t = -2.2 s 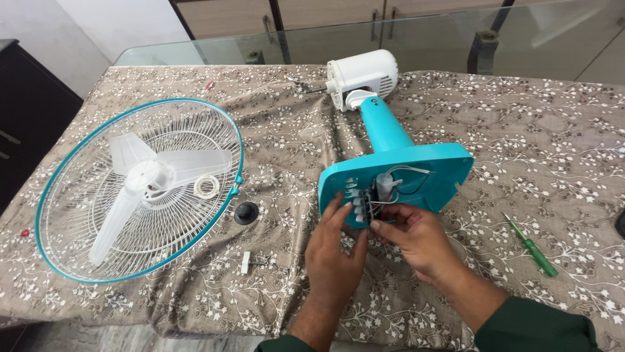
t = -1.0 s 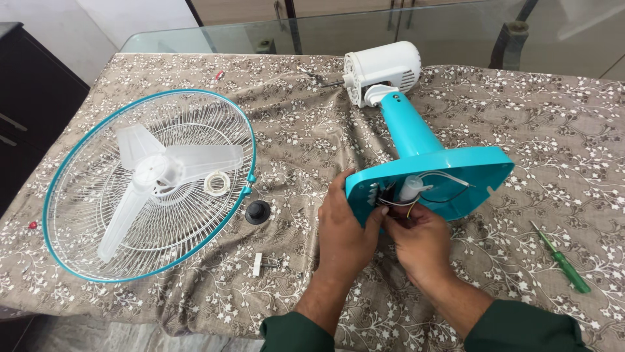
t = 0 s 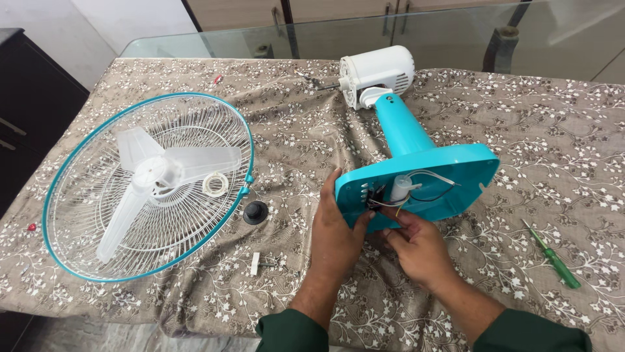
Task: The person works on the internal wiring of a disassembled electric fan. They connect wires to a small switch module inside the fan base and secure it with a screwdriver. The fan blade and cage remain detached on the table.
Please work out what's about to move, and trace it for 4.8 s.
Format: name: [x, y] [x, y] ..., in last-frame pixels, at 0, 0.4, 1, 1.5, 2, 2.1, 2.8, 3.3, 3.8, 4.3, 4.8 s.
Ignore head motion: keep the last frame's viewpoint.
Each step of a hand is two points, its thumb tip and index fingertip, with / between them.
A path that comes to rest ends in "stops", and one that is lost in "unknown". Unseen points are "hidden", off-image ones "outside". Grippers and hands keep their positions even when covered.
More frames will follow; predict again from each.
black switch module with white buttons: [374, 198] [373, 197] [374, 196] [374, 197] [374, 201] [374, 201] [380, 201] [379, 205] [374, 213] [378, 228] [374, 218]
left hand: [370, 213]/[335, 168] [371, 214]/[333, 170] [373, 215]/[334, 169] [371, 215]/[334, 170] [368, 216]/[336, 172] [368, 217]/[335, 173] [348, 229]/[338, 181] [353, 225]/[336, 187] [348, 222]/[334, 187] [367, 240]/[351, 218] [378, 233]/[365, 207]
right hand: [387, 232]/[381, 208] [424, 190]/[418, 193] [420, 172]/[420, 177] [417, 183]/[416, 186] [409, 217]/[414, 216] [393, 235]/[401, 225] [374, 217]/[385, 212] [376, 223]/[390, 220] [378, 229]/[381, 221] [382, 233]/[374, 227] [389, 233]/[381, 228]

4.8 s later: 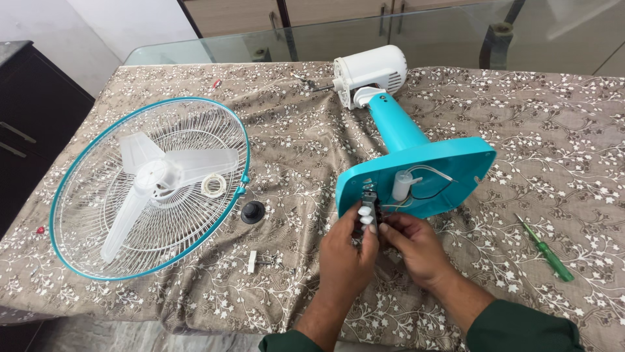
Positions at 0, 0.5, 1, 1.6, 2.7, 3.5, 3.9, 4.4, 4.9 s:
black switch module with white buttons: [369, 213] [385, 223] [389, 222] [377, 209] [369, 197] stops
left hand: [372, 226]/[359, 201] [376, 218]/[360, 196] [375, 224]/[381, 213] [385, 228]/[368, 198] [369, 218]/[354, 189] [367, 213]/[350, 197] [367, 213]/[350, 199] [364, 212]/[348, 198] [362, 204]/[348, 197]
right hand: [385, 228]/[378, 224] [398, 263]/[397, 231] [397, 237]/[405, 216] [392, 220]/[398, 194] [373, 196]/[383, 186] [377, 182]/[374, 174] [383, 191]/[385, 176] [377, 214]/[375, 212] [375, 210]/[372, 219]

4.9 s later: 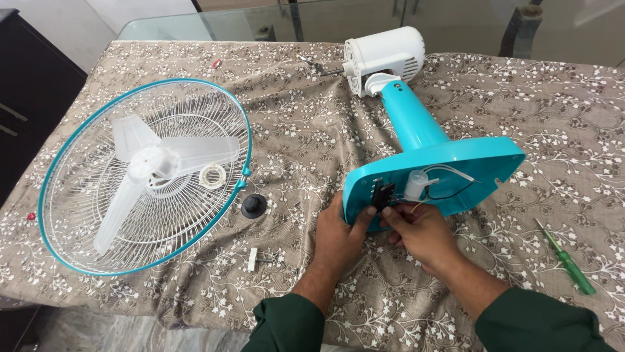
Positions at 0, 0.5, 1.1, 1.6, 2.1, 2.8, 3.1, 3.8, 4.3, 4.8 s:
left hand: [375, 207]/[359, 198] [381, 211]/[337, 169] [394, 188]/[365, 170] [392, 209]/[354, 171] [386, 202]/[364, 186] [364, 221]/[323, 188] [322, 256]/[315, 245] [246, 264]/[243, 252] [278, 269]/[276, 253] [275, 265]/[277, 252]
right hand: [386, 211]/[382, 219] [387, 211]/[382, 220] [385, 211]/[384, 228] [386, 211]/[384, 226] [386, 212]/[386, 226] [393, 225]/[389, 226] [380, 249]/[382, 243] [374, 254]/[378, 246] stops

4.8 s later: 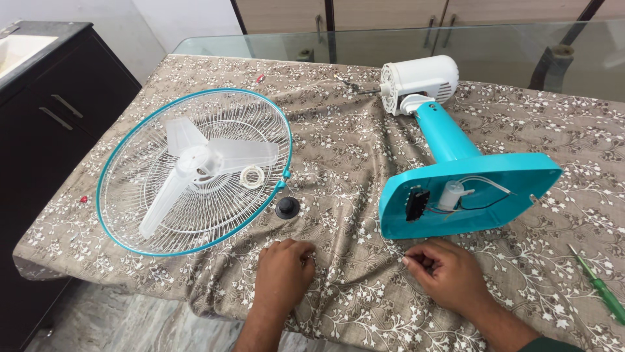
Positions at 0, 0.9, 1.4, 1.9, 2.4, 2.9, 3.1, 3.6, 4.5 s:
small metal screw: hidden hidden hidden [405, 285] [407, 267] [408, 259] [409, 259] [408, 261] [427, 257]
small metal screw: hidden hidden hidden hidden hidden hidden [309, 238] [310, 258] [402, 268]
left hand: [309, 261]/[311, 249] [320, 247]/[324, 235] [371, 264]/[368, 249] [406, 286]/[399, 267] [318, 256]/[313, 239] [326, 251]/[320, 246] [308, 238]/[307, 235] [304, 256]/[308, 247] [400, 285]/[398, 266]
right hand: [406, 263]/[411, 256] [411, 262]/[412, 256] [413, 276]/[410, 253] [416, 292]/[412, 283] [413, 269]/[405, 262] [416, 260]/[407, 260] [417, 260]/[408, 261] [418, 263]/[410, 260] [437, 263]/[429, 254]

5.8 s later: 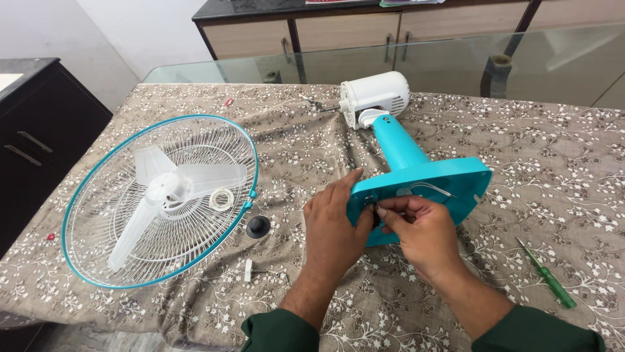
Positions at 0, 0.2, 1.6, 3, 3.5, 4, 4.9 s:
green screwdriver: [548, 276] [548, 276] [548, 276] [552, 273] [572, 269] [470, 265] [403, 246]
left hand: [369, 211]/[358, 171] [369, 211]/[358, 173] [367, 207]/[351, 170] [529, 337]/[521, 276] [501, 305]/[506, 274] [358, 228]/[337, 197] [371, 211]/[360, 181]
right hand: [383, 211]/[380, 204] [382, 212]/[379, 204] [382, 207]/[376, 209] [553, 282]/[569, 273] [569, 277]/[590, 271] [467, 279]/[461, 265] [397, 256]/[399, 240]

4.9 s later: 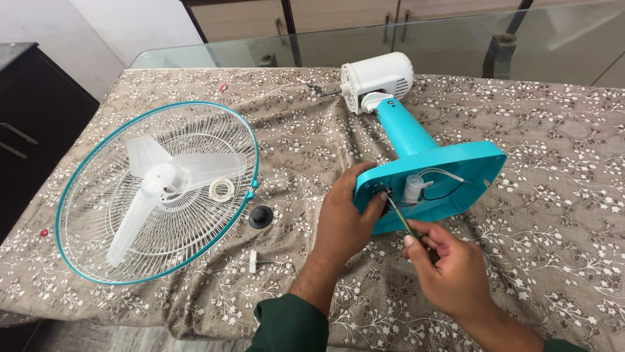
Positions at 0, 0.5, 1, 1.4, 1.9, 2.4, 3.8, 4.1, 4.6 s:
right hand: [408, 241]/[409, 225] [408, 233]/[412, 217] [410, 234]/[413, 218] [409, 233]/[411, 219] [408, 217]/[411, 227] [400, 218]/[407, 225] [410, 214]/[398, 226] [405, 214]/[395, 228] [400, 216]/[397, 226]

